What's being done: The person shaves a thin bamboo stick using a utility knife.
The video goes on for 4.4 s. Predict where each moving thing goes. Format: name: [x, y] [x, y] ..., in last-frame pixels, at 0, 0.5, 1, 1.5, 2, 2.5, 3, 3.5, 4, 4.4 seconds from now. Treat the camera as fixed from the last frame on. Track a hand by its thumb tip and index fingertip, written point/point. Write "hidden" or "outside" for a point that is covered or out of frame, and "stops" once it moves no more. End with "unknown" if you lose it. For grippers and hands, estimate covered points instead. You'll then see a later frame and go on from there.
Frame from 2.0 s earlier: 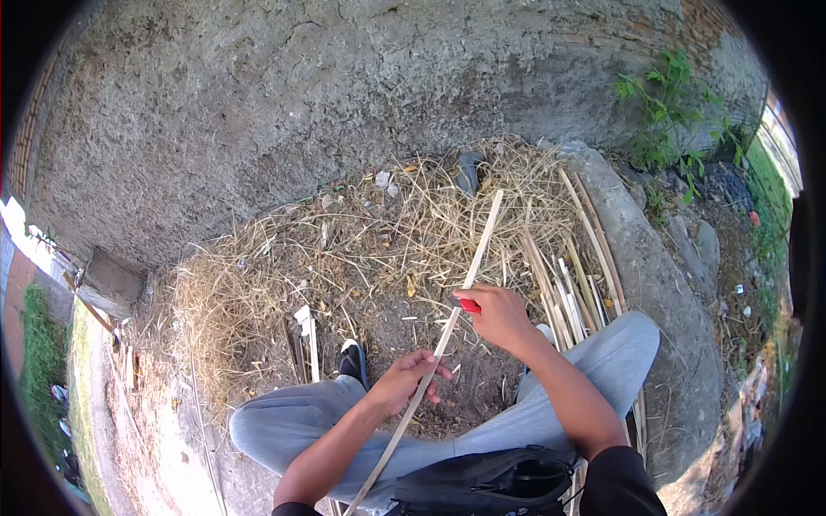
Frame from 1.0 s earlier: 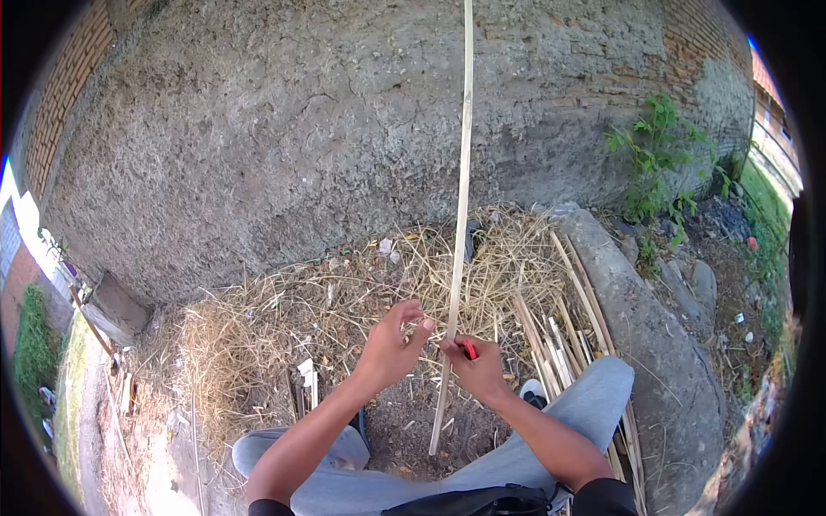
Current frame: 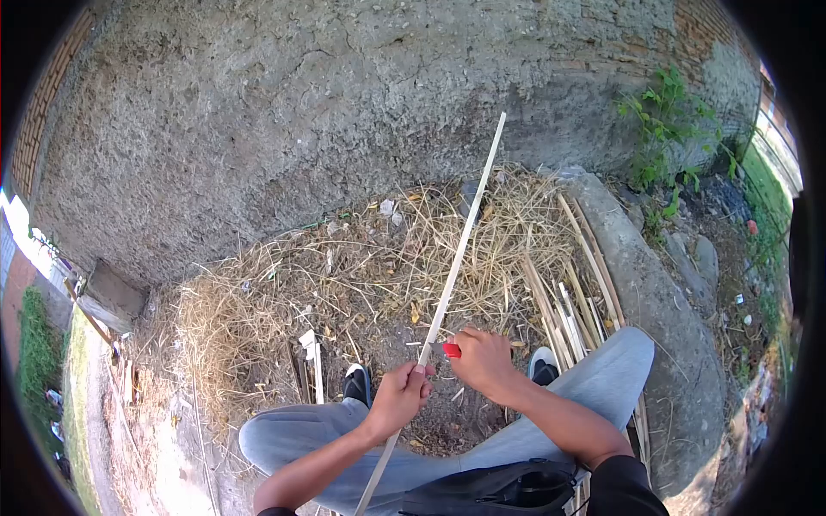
thin bamboo stick: [435, 329] [430, 341] [427, 339] [431, 328] [430, 326] [441, 337] [440, 343] [460, 360] [456, 344] [459, 355]
red utility knife: [454, 350] [460, 353] [457, 348] [459, 339] [459, 337] [475, 318] [477, 318] [503, 304] [521, 290] [520, 296]
left hand: [421, 368]/[433, 374] [425, 373]/[427, 380] [425, 375]/[428, 384] [429, 371]/[430, 377] [429, 370]/[429, 378] [435, 380]/[435, 386] [433, 386]/[430, 393] [446, 410]/[441, 416] [424, 400]/[428, 410] [428, 415]/[429, 424]
right hand: [453, 350]/[458, 349] [450, 353]/[455, 355] [449, 350]/[452, 352] [453, 341]/[454, 344] [452, 339]/[452, 342] [464, 320]/[466, 321] [468, 320]/[469, 321] [494, 302]/[494, 303] [511, 289]/[510, 288] [515, 290]/[514, 291]

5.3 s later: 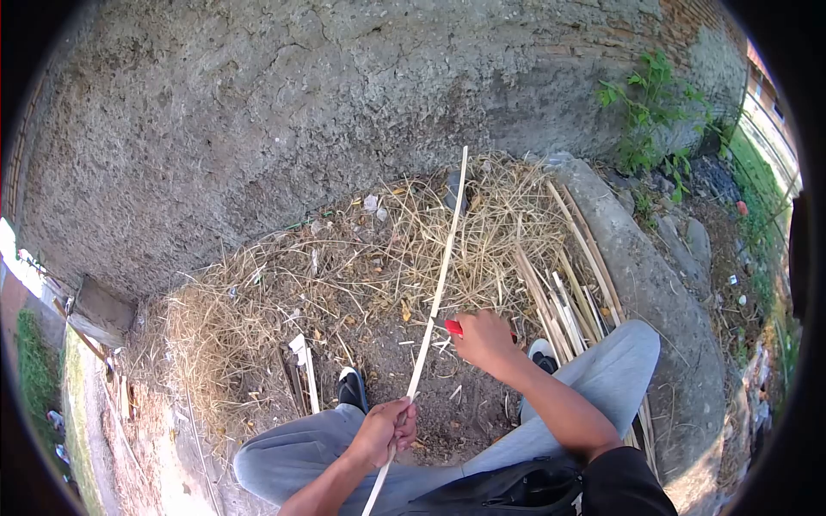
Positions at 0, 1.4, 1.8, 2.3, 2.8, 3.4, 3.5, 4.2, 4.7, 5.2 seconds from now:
thin bamboo stick: [423, 348] [428, 335] [416, 340] [424, 338] [435, 354] [420, 345] [421, 337] [418, 332] [405, 324] [416, 332]
red utility knife: [457, 329] [470, 325] [447, 339] [463, 344] [473, 330] [482, 300] [481, 314] [454, 318] [432, 346] [433, 361]
left hand: [403, 396]/[409, 413] [412, 394]/[426, 396] [408, 372]/[421, 382] [421, 378]/[430, 391] [430, 392]/[434, 406] [411, 383]/[420, 396] [410, 381]/[420, 392] [405, 375]/[417, 390] [395, 371]/[408, 381] [403, 376]/[412, 389]
right hand: [455, 333]/[461, 328] [436, 324]/[435, 323] [438, 336]/[446, 336] [455, 341]/[457, 348] [464, 334]/[466, 336] [465, 301]/[478, 312] [448, 307]/[461, 323] [452, 323]/[454, 312] [439, 355]/[431, 341] [430, 368]/[434, 360]

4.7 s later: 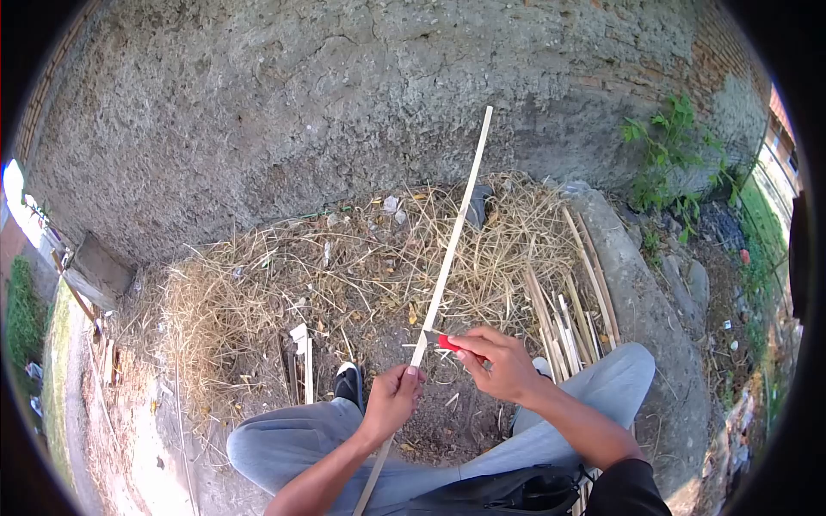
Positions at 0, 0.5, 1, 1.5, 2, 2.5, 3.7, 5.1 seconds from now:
thin bamboo stick: [429, 322] [437, 332] [441, 333] [442, 332] [445, 331] [452, 342] hidden [456, 339]
red utility knife: [456, 346] [453, 361] [454, 366] [455, 367] [455, 366] [471, 346] [472, 332] [510, 309]
left hand: [413, 367]/[424, 379] [419, 373]/[425, 387] [424, 371]/[429, 387] [429, 377]/[437, 387] [428, 380]/[434, 395] [435, 390]/[438, 405] unknown
right hand: [461, 355]/[455, 341] [449, 367]/[453, 360] [451, 371]/[457, 367] [451, 373]/[458, 369] [450, 371]/[458, 367] [467, 351]/[477, 350] [467, 336]/[474, 334] [500, 311]/[506, 307]

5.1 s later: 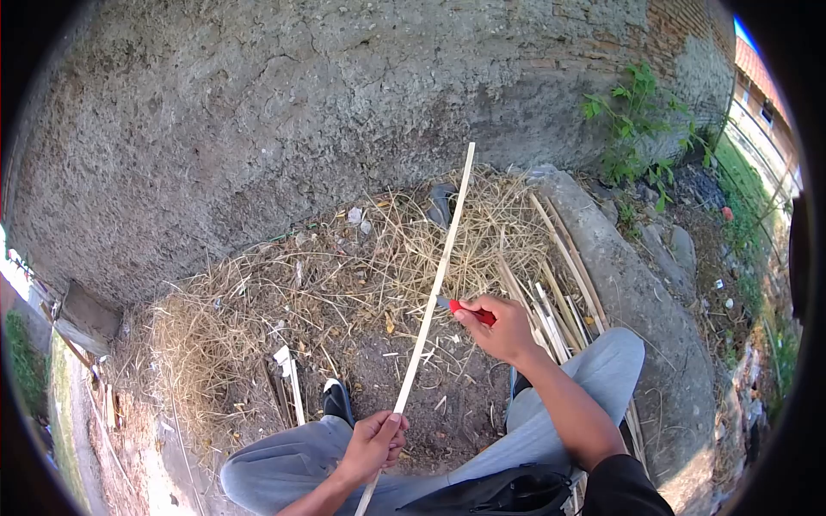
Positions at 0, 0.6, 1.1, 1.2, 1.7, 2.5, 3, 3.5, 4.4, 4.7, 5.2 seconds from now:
thin bamboo stick: [418, 348] [404, 343] [405, 345] [404, 345] [405, 345] [399, 343] [396, 342] [431, 352] [431, 360] [428, 358] [395, 374]
red utility knife: [470, 311] [429, 368] [418, 382] [417, 383] [413, 387] [413, 382] [412, 375] [460, 310] [467, 297] [469, 296] [538, 246]
left hand: [396, 414]/[406, 428] [393, 396]/[407, 396] [400, 397]/[410, 401] [400, 395]/[409, 402] [404, 397]/[411, 410] [404, 400]/[409, 416] [404, 402]/[411, 413] [420, 426]/[423, 427] [411, 428]/[412, 430] [410, 428]/[411, 430] [381, 442]/[379, 446]
right hand: [458, 315]/[466, 309] [420, 371]/[428, 363] [414, 388]/[423, 383] [414, 390]/[423, 385] [411, 395]/[418, 388] [410, 388]/[416, 380] [411, 378]/[417, 370] [451, 312]/[461, 309] [459, 295]/[469, 298] [461, 296]/[469, 297] [534, 246]/[536, 253]

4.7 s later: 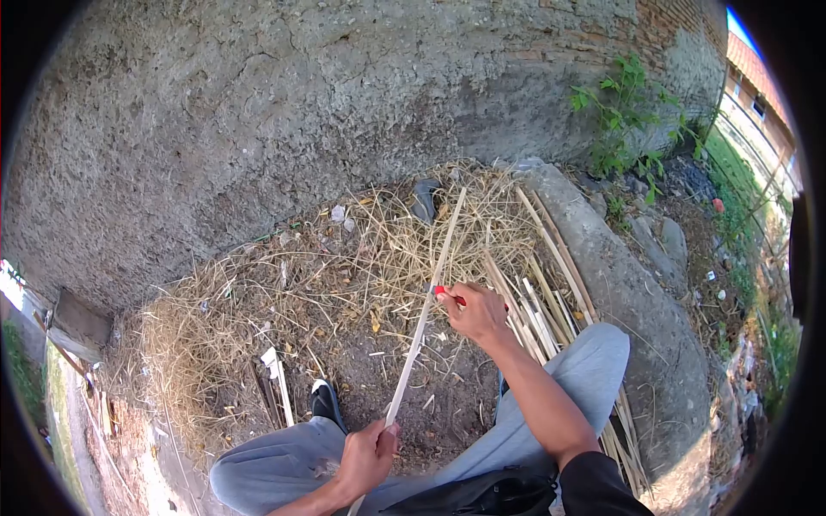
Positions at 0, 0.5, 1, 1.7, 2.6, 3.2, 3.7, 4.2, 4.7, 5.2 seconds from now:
thin bamboo stick: [409, 361] [377, 377] [386, 343] [427, 331] [480, 275] [450, 310] [447, 305] [428, 306] [416, 298] [416, 298]
red utility knife: [450, 295] [522, 242] [504, 272] [505, 286] [567, 268] [572, 269] [569, 270] [563, 270] [554, 270] [545, 279]
left hand: [392, 432]/[394, 434] [365, 446]/[364, 449] [366, 433]/[379, 429] [362, 428]/[358, 410] [318, 350]/[281, 311] [324, 374]/[317, 363] [302, 361]/[304, 357] [302, 359]/[290, 357] [277, 358]/[278, 349] [266, 347]/[264, 341]
right hand: [443, 295]/[451, 297] [518, 243]/[521, 250] [505, 258]/[504, 267] [479, 276]/[474, 274] [560, 240]/[557, 244] [571, 241]/[561, 236] [562, 238]/[556, 243] [561, 239]/[551, 235] [548, 245]/[540, 240] [539, 250]/[531, 251]

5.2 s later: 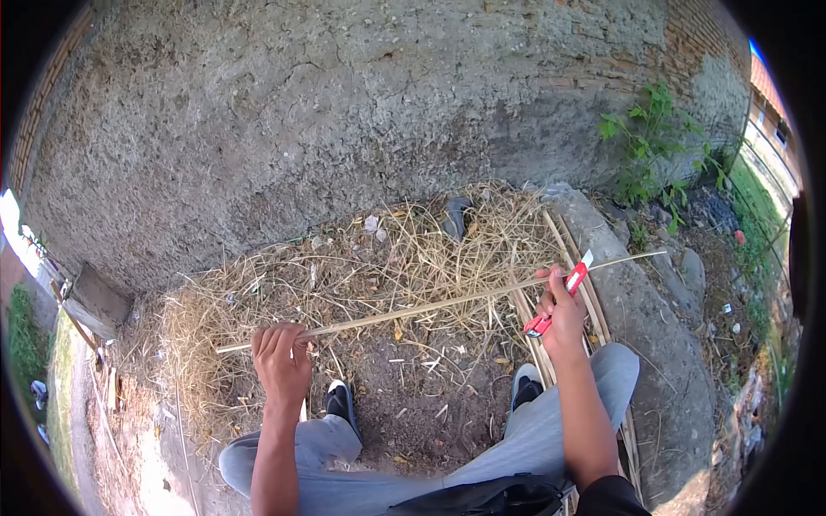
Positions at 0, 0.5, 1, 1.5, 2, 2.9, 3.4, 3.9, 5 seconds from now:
thin bamboo stick: [445, 303] [358, 290] [283, 102] [342, 279] [387, 354] [391, 380] [407, 388] [402, 391] [396, 372]
red utility knife: [563, 295] [497, 326] [485, 334] [475, 317] [420, 364] [416, 375] [446, 343] [449, 334] [428, 353]
left hand: [301, 336]/[301, 330] [408, 307]/[416, 294] [278, 97]/[298, 114] [331, 303]/[347, 314] [378, 368]/[391, 382] [390, 386]/[396, 402] [398, 404]/[404, 420] [398, 397]/[402, 414] [391, 377]/[397, 391]
right hand: [558, 269]/[552, 270] [498, 293]/[479, 297] [476, 305]/[451, 321] [483, 320]/[479, 311] [419, 370]/[426, 359] [414, 380]/[422, 376] [438, 348]/[447, 347] [440, 335]/[449, 335] [429, 352]/[432, 358]

